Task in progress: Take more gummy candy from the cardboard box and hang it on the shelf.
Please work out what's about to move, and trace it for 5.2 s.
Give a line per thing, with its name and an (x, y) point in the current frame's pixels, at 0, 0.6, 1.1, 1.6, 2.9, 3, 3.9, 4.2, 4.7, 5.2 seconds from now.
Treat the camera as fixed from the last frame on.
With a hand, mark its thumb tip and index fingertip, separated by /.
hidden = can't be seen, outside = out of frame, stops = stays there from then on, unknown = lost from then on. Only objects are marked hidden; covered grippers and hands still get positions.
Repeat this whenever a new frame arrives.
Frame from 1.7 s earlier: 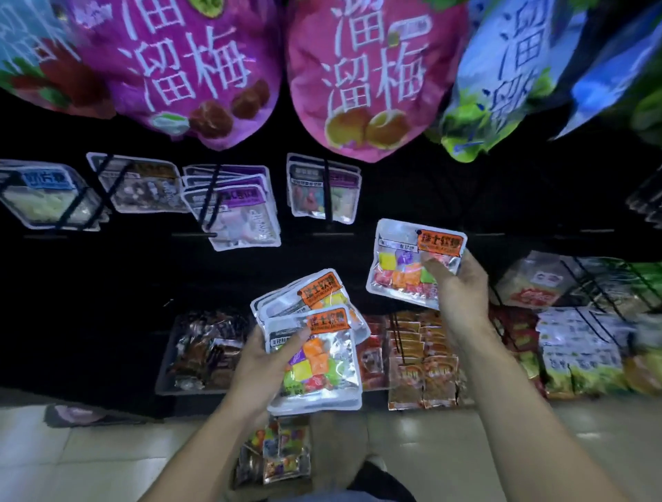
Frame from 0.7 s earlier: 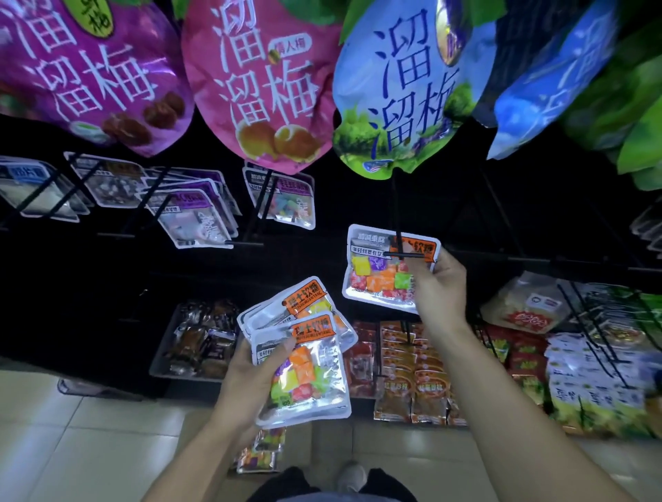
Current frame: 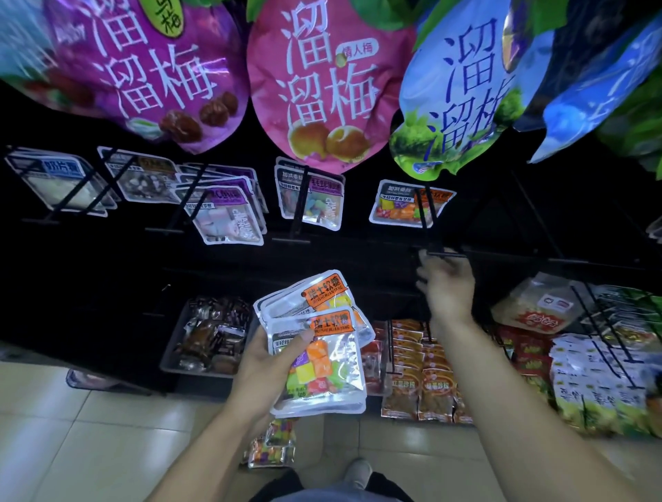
gummy candy packet with orange label: (317, 362) (319, 336) (384, 301) (434, 289) (466, 294) (464, 289) (462, 213) stops
gummy candy packet with orange label: hidden hidden (336, 350) (339, 338) (342, 366) (344, 368) (332, 368) (337, 360) (385, 325) (436, 285)
gummy candy packet with orange label: hidden hidden hidden (309, 284) (314, 305) (315, 306) (300, 304) (302, 298) (311, 319) (316, 319)
left hand: (312, 337)/(290, 329) (318, 308)/(314, 298) (325, 296)/(324, 289) (312, 306)/(309, 299) (312, 331)/(309, 322) (314, 332)/(310, 324) (301, 333)/(297, 326) (305, 327)/(299, 321) (290, 322)/(302, 316) (289, 321)/(301, 318)
right hand: (420, 253)/(433, 249) (341, 331)/(352, 333) (391, 297)/(378, 303) (440, 277)/(431, 281) (467, 268)/(460, 269) (466, 265)/(457, 267) (372, 305)/(375, 299) (343, 346)/(351, 347) (400, 306)/(400, 302) (463, 261)/(465, 258)

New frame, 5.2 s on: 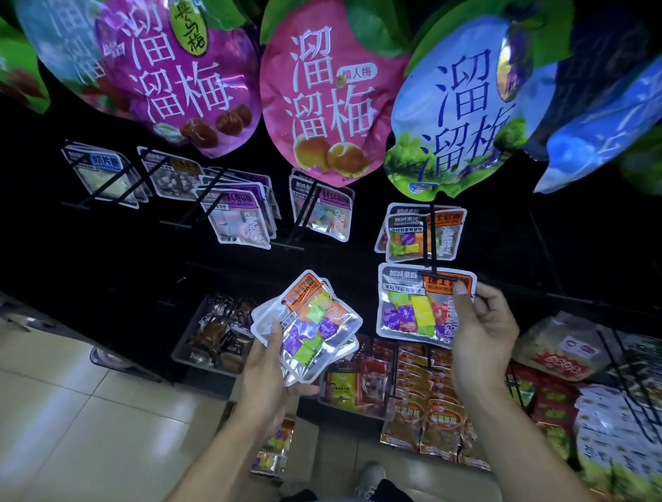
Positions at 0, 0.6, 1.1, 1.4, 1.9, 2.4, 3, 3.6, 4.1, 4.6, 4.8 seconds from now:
gummy candy packet with orange label: (425, 305) (411, 303) (422, 294) (427, 292) (427, 294) (426, 254) (419, 238) stops
gummy candy packet with orange label: (308, 326) (307, 321) (311, 315) (314, 314) (318, 318) (320, 323) (324, 329) (388, 314) (413, 320) (428, 308) (429, 305)
gummy candy packet with orange label: hidden hidden hidden hidden hidden hidden hidden (310, 333) (315, 339) (325, 346) (325, 350)
left hand: (281, 324)/(294, 323) (278, 318)/(293, 316) (283, 311)/(297, 308) (286, 310)/(300, 308) (292, 314)/(304, 311) (292, 320)/(303, 315) (298, 319)/(305, 317) (307, 325)/(307, 316) (306, 329)/(308, 322) (314, 336)/(315, 326) (314, 341)/(315, 329)
right hand: (461, 285)/(463, 283) (443, 283)/(448, 280) (455, 274)/(460, 269) (464, 270)/(471, 268) (464, 272)/(469, 270) (457, 241)/(462, 236) (356, 303)/(360, 301) (401, 308)/(404, 290) (429, 309)/(432, 299) (446, 296)/(447, 295) (446, 290)/(449, 288)

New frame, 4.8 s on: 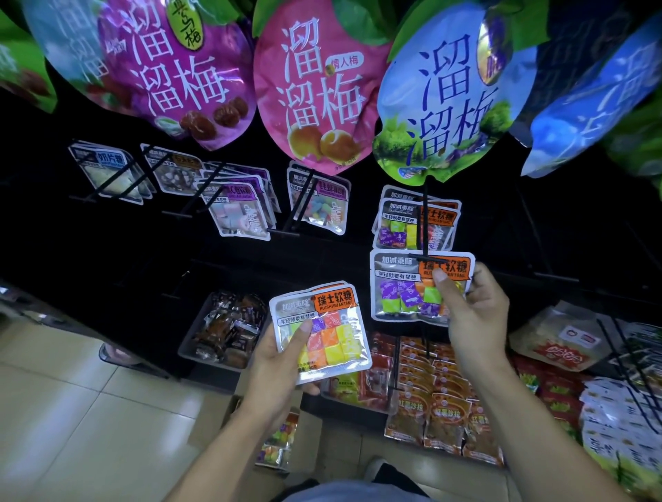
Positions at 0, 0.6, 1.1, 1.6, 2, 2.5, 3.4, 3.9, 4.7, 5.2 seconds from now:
gummy candy packet with orange label: (421, 288) (428, 292) (417, 281) (414, 273) (417, 248) (413, 232) (413, 224) stops
gummy candy packet with orange label: (322, 334) (313, 339) (314, 336) (299, 334) (306, 335) (311, 329) (364, 325) (409, 320) (421, 278) (424, 273)
gummy candy packet with orange label: hidden hidden hidden hidden hidden hidden (343, 281) (327, 319) (335, 332) (335, 333)
left hand: (311, 324)/(313, 314) (302, 328)/(304, 318) (305, 328)/(307, 318) (292, 326)/(295, 320) (299, 327)/(303, 320) (300, 318)/(308, 312) (357, 317)/(349, 301) (317, 312)/(324, 305) (321, 325)/(326, 318) (320, 326)/(326, 322)
right hand: (438, 273)/(441, 271) (451, 275)/(451, 278) (438, 265)/(438, 262) (439, 262)/(439, 263) (436, 232)/(436, 240) (436, 211)/(440, 207) (373, 326)/(383, 317) (420, 319)/(414, 302) (436, 265)/(432, 257) (437, 264)/(436, 256)

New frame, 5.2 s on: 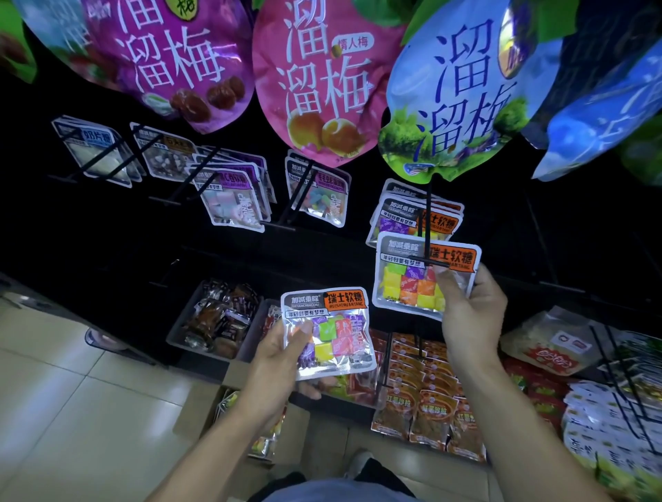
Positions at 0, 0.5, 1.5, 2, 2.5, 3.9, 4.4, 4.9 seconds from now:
gummy candy packet with orange label: (425, 276) (421, 275) (421, 227) (421, 227) (421, 227) hidden hidden hidden
gummy candy packet with orange label: (328, 333) (324, 330) (374, 317) (414, 285) (417, 284) (409, 238) (414, 237) hidden
left hand: (313, 326)/(319, 320) (310, 322)/(316, 315) (357, 304)/(363, 294) (374, 285)/(375, 282) (376, 287)/(375, 285) (403, 256)/(382, 222) (287, 410)/(271, 390) (206, 489)/(203, 471)
right hand: (437, 267)/(438, 258) (436, 268)/(433, 258) (405, 300)/(397, 295) (443, 278)/(444, 272) (446, 277)/(447, 271) (431, 241)/(430, 229) (338, 348)/(350, 323) (281, 416)/(292, 388)

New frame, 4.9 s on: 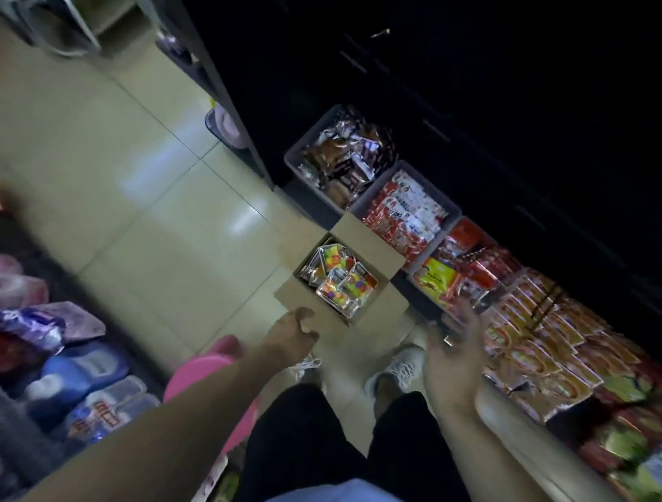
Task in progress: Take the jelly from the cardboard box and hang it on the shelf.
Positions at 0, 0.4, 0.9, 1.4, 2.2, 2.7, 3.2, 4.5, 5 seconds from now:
stack of candy packets: (350, 294) (350, 294) (345, 303) (351, 301) (312, 296) (307, 277) (325, 290) (326, 261) (371, 316)
jelly bean packet with yellow label: hidden hidden hidden hidden hidden hidden hidden (337, 285) (366, 263)
left hand: (314, 333)/(311, 312) (322, 313)/(323, 292) (323, 295)/(321, 292) (340, 302)/(337, 292) (308, 300)/(307, 287) (307, 284)/(304, 277) (326, 287)/(322, 279) (321, 265)/(318, 256) unknown
right hand: (436, 319)/(461, 296) (341, 302)/(337, 279) (348, 282)/(344, 278) (330, 289)/(338, 284) (333, 265)/(343, 267) (343, 276)/(341, 280) (337, 264)/(338, 267) (346, 269)/(343, 268) (350, 213)/(351, 205)

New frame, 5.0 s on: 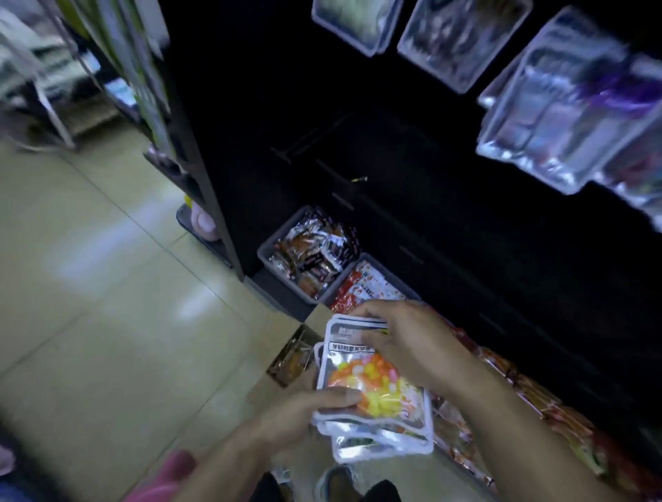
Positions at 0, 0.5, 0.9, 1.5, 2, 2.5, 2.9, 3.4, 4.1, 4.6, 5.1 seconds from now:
stack of candy packets: (372, 424) (500, 483) outside outside outside outside outside outside outside outside outside
jelly bean packet with yellow label: (372, 375) (517, 405) outside outside outside outside outside outside outside outside outside
right hand: (354, 328)/(353, 320) (533, 467)/(598, 345) outside outside outside outside outside outside outside outside outside

